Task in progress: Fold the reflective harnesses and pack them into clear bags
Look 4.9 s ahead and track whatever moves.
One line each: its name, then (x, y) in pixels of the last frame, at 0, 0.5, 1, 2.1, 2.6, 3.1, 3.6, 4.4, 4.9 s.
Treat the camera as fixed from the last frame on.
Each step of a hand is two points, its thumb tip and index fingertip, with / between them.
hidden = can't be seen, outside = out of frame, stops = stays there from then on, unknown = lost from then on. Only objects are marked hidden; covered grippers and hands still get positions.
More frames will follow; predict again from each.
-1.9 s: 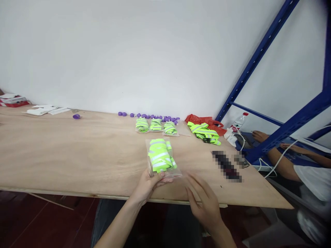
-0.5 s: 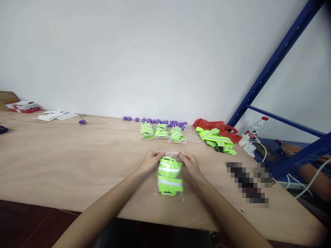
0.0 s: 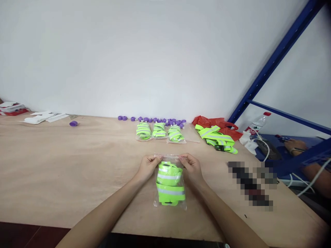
clear bag with folded reflective harness: (170, 182) (171, 182) (171, 183) (171, 182) (171, 182) (172, 187) (172, 190) (171, 194) (159, 178)
left hand: (164, 156)/(166, 162) (163, 156)/(164, 164) (161, 156)/(162, 163) (160, 155)/(163, 160) (161, 156)/(162, 162) (165, 159)/(164, 163) (166, 162)/(164, 166) (168, 165)/(165, 167) (150, 156)/(148, 159)
right hand: (179, 157)/(178, 161) (181, 157)/(180, 162) (180, 157)/(180, 163) (181, 156)/(181, 160) (181, 158)/(181, 161) (176, 161)/(177, 163) (174, 164)/(174, 165) (172, 166)/(172, 168) (177, 159)/(175, 161)

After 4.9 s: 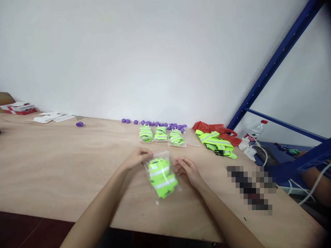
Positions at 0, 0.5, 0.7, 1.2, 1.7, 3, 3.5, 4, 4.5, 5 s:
clear bag with folded reflective harness: (162, 176) (125, 139) (112, 138) (121, 130) stops
clear bag with folded reflective harness: (146, 134) (146, 134) (146, 134) (146, 134) (149, 128) (158, 135) (190, 189) (179, 177) (172, 170) (170, 171)
left hand: (154, 155)/(151, 159) (116, 140)/(115, 140) (107, 141)/(106, 139) (115, 133)/(114, 132) (134, 139)/(138, 134) (143, 140)/(146, 142) (161, 147)/(168, 147) (163, 148)/(164, 149) (162, 149)/(162, 153) (162, 149)/(161, 154)
right hand: (178, 160)/(176, 162) (182, 157)/(180, 158) (185, 155)/(183, 156) (192, 150)/(192, 152) (195, 147)/(195, 147) (192, 150)/(188, 149) (174, 152)/(171, 149) (180, 153)/(178, 154) stops

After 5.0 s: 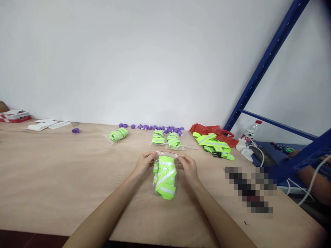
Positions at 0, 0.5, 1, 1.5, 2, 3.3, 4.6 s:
clear bag with folded reflective harness: (165, 176) (165, 178) (165, 177) (165, 176) (165, 176) (164, 179) (163, 186)
right hand: (177, 156)/(177, 160) (176, 157)/(175, 160) (176, 157)/(175, 160) (176, 157)/(177, 159) (176, 157)/(177, 160) (174, 159)/(174, 163) (170, 163)/(170, 166)

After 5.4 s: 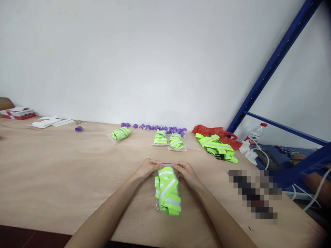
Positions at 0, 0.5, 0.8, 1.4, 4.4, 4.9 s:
clear bag with folded reflective harness: (168, 189) (168, 191) (169, 190) (169, 192) (172, 194) (172, 194)

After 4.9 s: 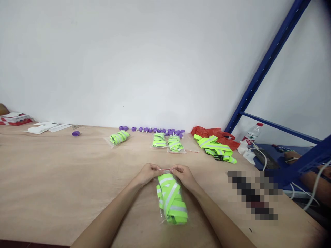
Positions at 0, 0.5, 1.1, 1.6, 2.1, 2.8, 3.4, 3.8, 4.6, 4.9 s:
clear bag with folded reflective harness: (172, 198) (171, 197) (171, 199) (171, 200) (170, 198) (170, 199) (170, 199) (170, 199) (141, 143) (139, 151)
left hand: (166, 171)/(162, 175) (167, 171)/(163, 176) (167, 171)/(164, 176) (167, 174)/(164, 176) (166, 174)/(164, 176) (166, 174)/(164, 176) (166, 174)/(164, 175) (167, 173)/(164, 175) (139, 139)/(140, 142) (134, 163)/(135, 166)
right hand: (169, 169)/(170, 172) (169, 169)/(170, 172) (169, 171)/(171, 175) (169, 173)/(172, 176) (170, 173)/(171, 175) (169, 173)/(172, 175) (169, 173)/(171, 175) (169, 173)/(172, 175) (178, 161)/(174, 162) (183, 158)/(180, 161)

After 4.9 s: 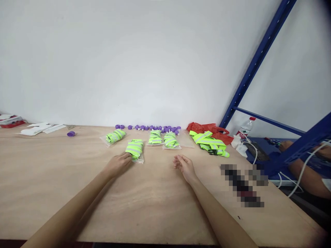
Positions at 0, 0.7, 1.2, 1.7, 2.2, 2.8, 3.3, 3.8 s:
clear bag with folded reflective harness: (134, 149) (139, 137) stops
empty clear zip bag: (186, 140) (185, 140) (186, 141) (172, 155) (164, 163) (193, 124) (185, 141) (185, 141)
left hand: (130, 161)/(131, 164) (137, 151)/(138, 144) (136, 154)/(140, 148) (160, 165)/(161, 167) (159, 165)/(159, 171) (164, 170)/(165, 173) (164, 171)/(165, 175) (164, 171)/(164, 176)
right hand: (177, 155)/(175, 157) (189, 148)/(188, 149) (192, 150)/(189, 152) (174, 162)/(175, 166) (169, 164)/(171, 167) (203, 125)/(201, 123) (201, 145)/(201, 133) (207, 131)/(209, 133)

